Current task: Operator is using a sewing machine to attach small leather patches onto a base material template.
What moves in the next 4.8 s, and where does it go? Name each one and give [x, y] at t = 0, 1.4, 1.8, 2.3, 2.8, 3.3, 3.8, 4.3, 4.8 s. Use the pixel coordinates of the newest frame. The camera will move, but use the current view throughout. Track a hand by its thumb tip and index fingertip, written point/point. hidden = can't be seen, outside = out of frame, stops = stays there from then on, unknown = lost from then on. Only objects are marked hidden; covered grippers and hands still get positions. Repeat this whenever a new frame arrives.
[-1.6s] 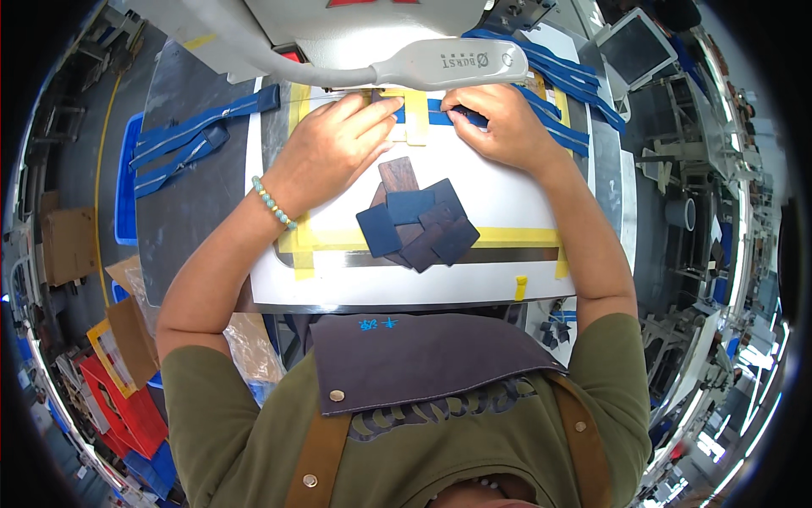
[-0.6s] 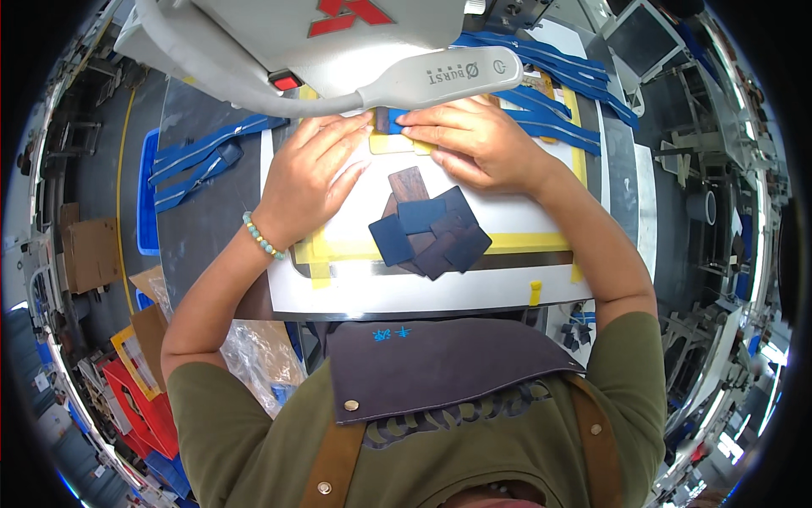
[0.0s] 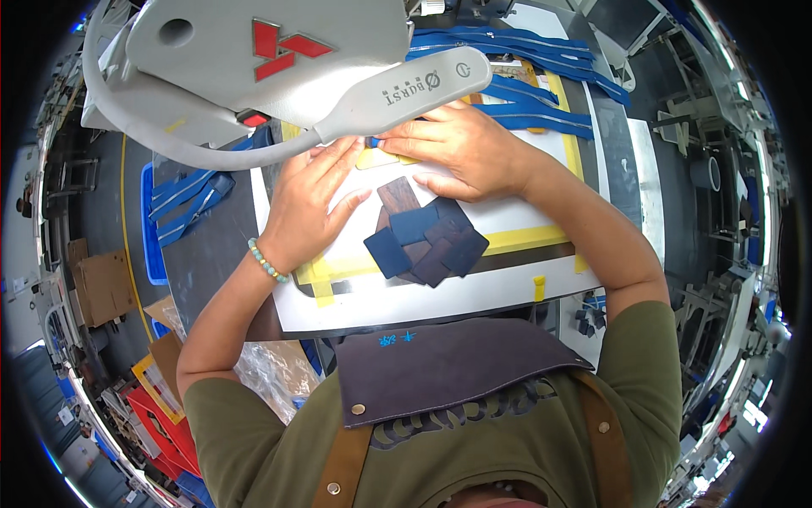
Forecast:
blue zipper: [495, 114] [497, 114] [499, 114] [506, 112] [507, 109] [503, 110] [512, 111] [509, 113] [530, 104]
left hand: [364, 192]/[361, 144] [364, 181]/[367, 150] [360, 181]/[372, 153] [350, 174]/[375, 149] [349, 170]/[374, 147] [353, 169]/[377, 146] [360, 163]/[372, 146] [337, 171]/[354, 146] [335, 163]/[335, 133]
right hand: [419, 176]/[390, 147] [420, 159]/[404, 143] [422, 158]/[404, 143] [442, 157]/[421, 138] [441, 159]/[416, 138] [444, 164]/[417, 145] [441, 161]/[415, 147] [429, 157]/[414, 136] [441, 123]/[429, 100]

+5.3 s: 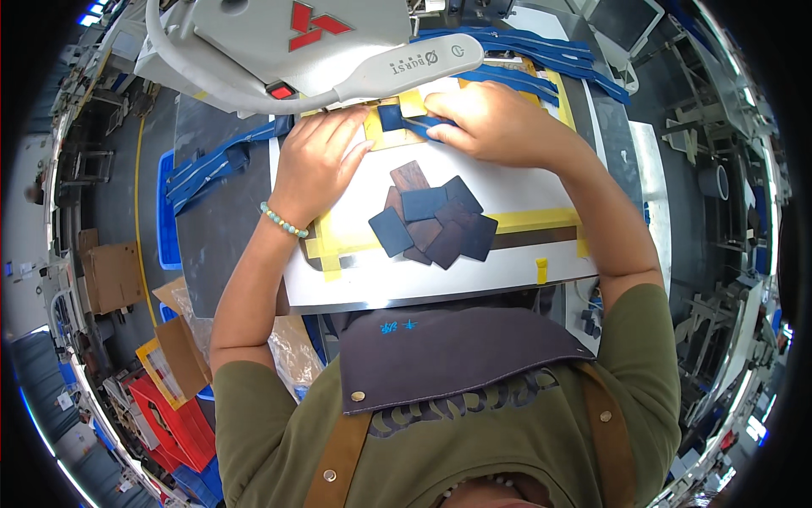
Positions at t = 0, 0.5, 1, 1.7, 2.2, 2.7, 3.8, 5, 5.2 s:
blue zipper: [444, 124] [389, 235] [326, 206] [214, 153] [225, 152] stops
navy leather patch: [391, 117] [356, 146] [316, 122] [290, 108] [292, 112] [298, 121] [298, 121] hidden hidden
navy leather patch: hidden hidden hidden hidden hidden hidden [349, 170] [378, 113] [378, 114]
pile of leather patches: [431, 217] [431, 217] [431, 217] [431, 217] [433, 215] [444, 191] [436, 181] [438, 190] [438, 190]
left hand: [362, 144]/[366, 110] [398, 171]/[373, 114] [311, 113]/[352, 110] [151, 175]/[158, 170] [319, 192]/[304, 141] [449, 227]/[449, 144] [386, 161]/[387, 154] [362, 145]/[381, 122] [355, 140]/[370, 122]
right hand: [437, 136]/[428, 118] [406, 252]/[384, 215] [414, 283]/[389, 254] [466, 201]/[431, 166] [483, 245]/[471, 204] [478, 199]/[466, 162] [418, 222]/[413, 205] [425, 107]/[410, 97] [423, 123]/[406, 112]

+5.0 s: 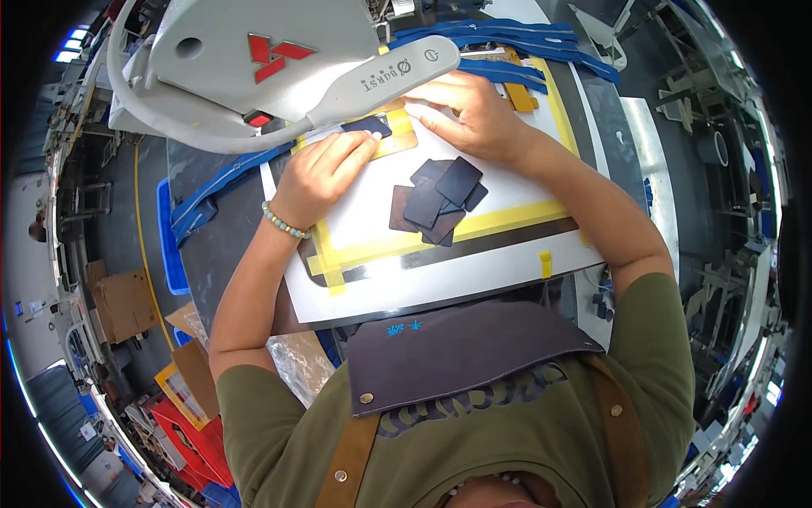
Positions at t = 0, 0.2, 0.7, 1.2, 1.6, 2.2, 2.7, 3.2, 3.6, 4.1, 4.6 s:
blue zipper: [482, 69] [482, 69] [482, 69] [482, 69] [482, 69] [482, 69] [482, 69] [482, 69] [495, 65] [503, 66] [469, 92]
left hand: [354, 162]/[371, 136] [346, 157]/[360, 137] [360, 158]/[375, 137] [365, 156]/[369, 147] [367, 152]/[370, 144] [352, 149]/[340, 153] [370, 125]/[359, 140] [365, 139]/[353, 144] [355, 150]/[361, 133] [357, 147]/[359, 137] [367, 155]/[368, 137]
right hand: [414, 116]/[398, 107] [414, 132]/[395, 123] [419, 121]/[408, 114] [418, 140]/[403, 132] [413, 147]/[402, 136] [407, 142]/[390, 130] [403, 150]/[388, 139] [415, 108]/[399, 88] [445, 67]/[436, 56] [511, 49]/[511, 59] [470, 73]/[483, 84]

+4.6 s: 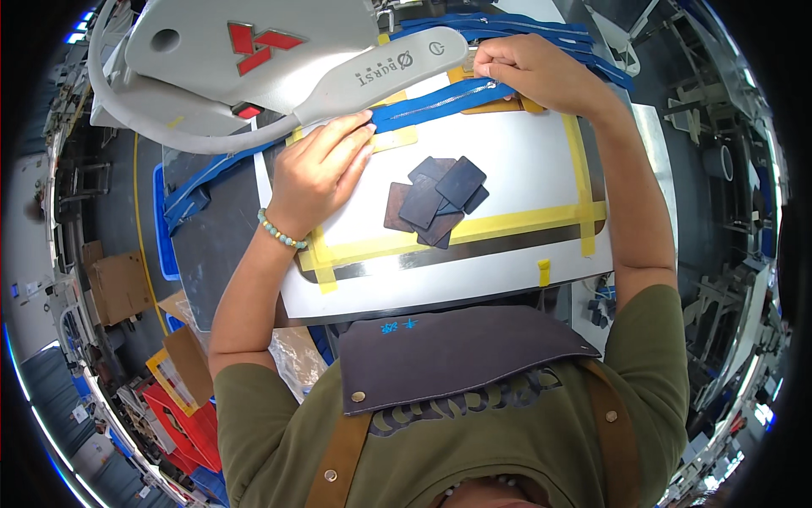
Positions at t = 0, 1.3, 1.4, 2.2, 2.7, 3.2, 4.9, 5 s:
blue zipper: [476, 90] [465, 109] [465, 108] [465, 106] [504, 93] [497, 93] [507, 91] [507, 91]
left hand: [365, 150]/[367, 132] [376, 155]/[375, 129] [377, 156]/[374, 129] [380, 157]/[379, 130] [371, 153]/[372, 130] [357, 168]/[358, 133] [372, 158]/[377, 134] [374, 157]/[379, 134]
right hand: [478, 70]/[491, 82] [448, 110]/[439, 103] [447, 115]/[439, 107] [458, 109]/[450, 107] [436, 128]/[402, 116] [431, 144]/[388, 130] [438, 137]/[400, 128] [438, 137]/[399, 128]

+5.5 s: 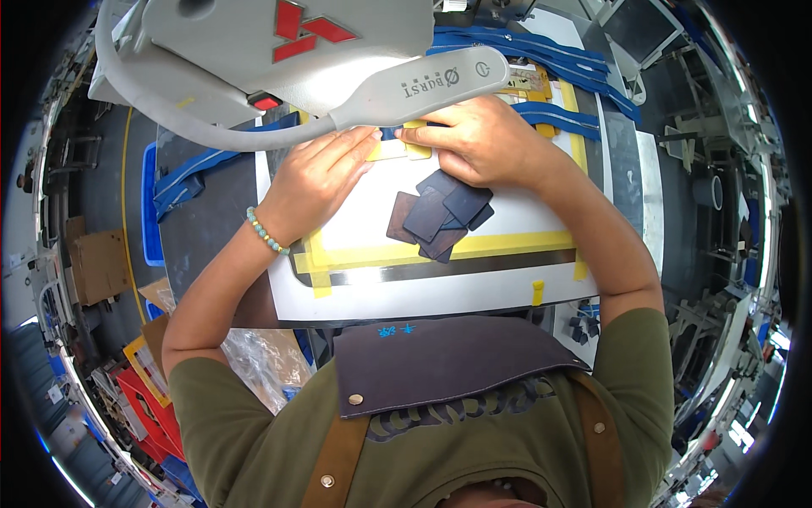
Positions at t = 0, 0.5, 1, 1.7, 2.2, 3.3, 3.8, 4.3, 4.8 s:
blue zipper: [520, 112] [518, 108] [527, 108] [530, 111] [536, 119] [537, 126] [533, 210] [511, 187] [503, 191]
navy leather patch: [387, 133] [392, 129] [393, 130] [388, 126] [387, 131] [387, 124] [409, 172] [389, 167] [378, 168]
left hand: [362, 170]/[371, 140] [356, 168]/[377, 143] [354, 166]/[373, 152] [362, 164]/[379, 147] [358, 157]/[373, 140] [349, 161]/[356, 120] [394, 185]/[406, 164] [381, 154]/[384, 165] [380, 154]/[382, 158]
right hand: [444, 151]/[413, 140] [440, 148]/[412, 134] [456, 148]/[424, 134] [463, 149]/[426, 133] [459, 145]/[423, 131] [435, 113]/[436, 96] [474, 148]/[475, 154] [446, 141]/[443, 136] [439, 148]/[442, 151]

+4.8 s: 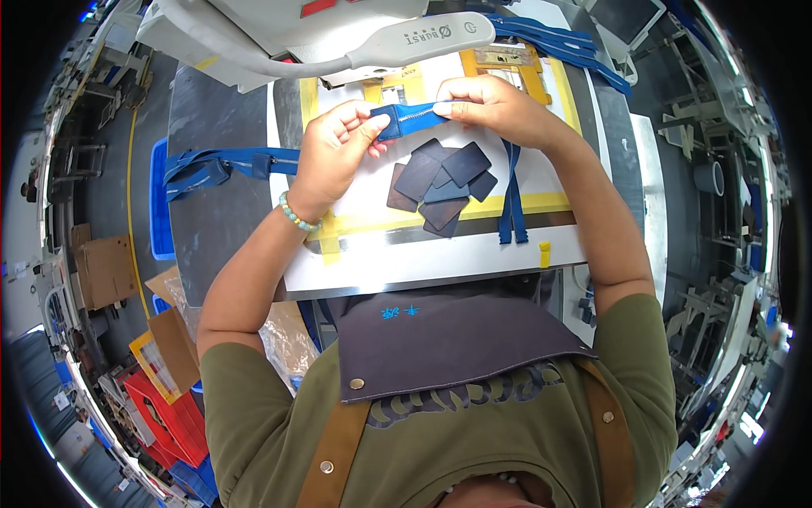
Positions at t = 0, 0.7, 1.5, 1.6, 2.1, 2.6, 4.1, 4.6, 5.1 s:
blue zipper: [497, 130] [477, 142] [210, 210] [211, 196] [221, 143] stops
navy leather patch: [384, 122] [380, 141] [287, 134] [289, 129] [285, 116] stops
navy leather patch: [466, 164] [466, 164] [466, 164] [466, 164] [466, 164] [464, 141] [321, 122] [307, 120] [377, 96]
left hand: [385, 120]/[386, 125] [362, 119]/[383, 119] [217, 131]/[279, 100] [214, 129]/[267, 107] [123, 171]/[120, 169] [309, 130]/[313, 108] [308, 119]/[304, 119] [283, 126]/[283, 115] [361, 130]/[382, 111]
right hand: [439, 113]/[442, 119] [460, 146]/[428, 139] [468, 488]/outside [397, 505]/outside [499, 229]/[471, 207] [485, 151]/[474, 139] [426, 99]/[411, 91] [429, 116]/[429, 94] [422, 121]/[405, 105]

